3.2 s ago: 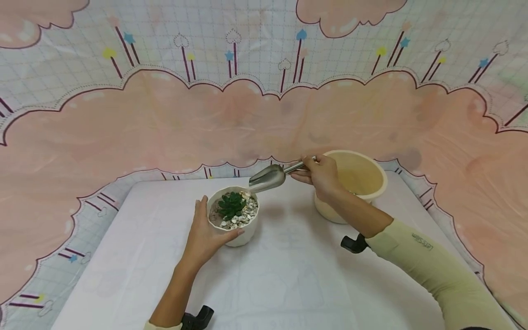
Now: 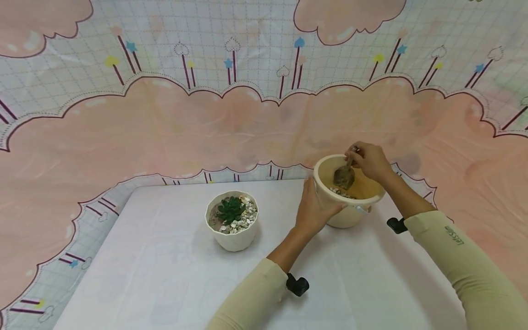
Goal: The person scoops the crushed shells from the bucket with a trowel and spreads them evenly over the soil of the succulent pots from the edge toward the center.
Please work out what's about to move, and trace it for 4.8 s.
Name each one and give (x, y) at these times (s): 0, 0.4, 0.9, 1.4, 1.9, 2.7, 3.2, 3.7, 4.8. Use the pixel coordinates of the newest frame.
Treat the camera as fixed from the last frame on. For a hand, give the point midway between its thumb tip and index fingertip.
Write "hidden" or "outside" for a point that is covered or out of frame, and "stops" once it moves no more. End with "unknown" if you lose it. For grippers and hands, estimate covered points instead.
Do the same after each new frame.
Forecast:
metal scoop trowel: (345, 175) (345, 180) (346, 183) (351, 184) (356, 189) (357, 191) (350, 192) (344, 192) (340, 189)
right hand: (341, 154) (339, 160) (339, 163) (345, 163) (346, 167) (350, 170) (345, 173) (339, 175) (342, 171)

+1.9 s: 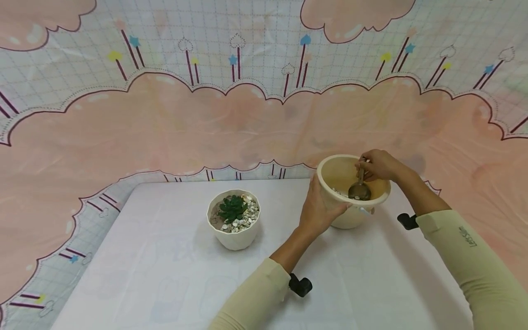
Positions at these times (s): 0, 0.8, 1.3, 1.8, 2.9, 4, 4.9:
metal scoop trowel: (360, 190) (360, 191) (353, 193) (347, 193) (344, 189) (344, 180) (347, 170)
right hand: (350, 167) (354, 171) (348, 174) (343, 175) (346, 171) (355, 162) (368, 155)

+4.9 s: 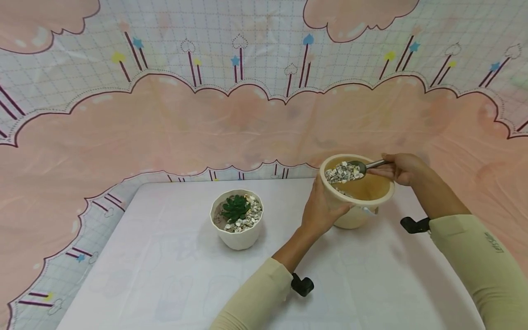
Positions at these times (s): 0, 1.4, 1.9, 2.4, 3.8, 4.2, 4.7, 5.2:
metal scoop trowel: (351, 171) (361, 167) (356, 165) (340, 162) (272, 176) (269, 181) stops
left hand: (332, 186) (333, 186) (332, 186) (312, 180) (233, 206) (222, 217) stops
right hand: (372, 155) (381, 160) (377, 158) (359, 152) (292, 158) (289, 163) (287, 168) (287, 168)

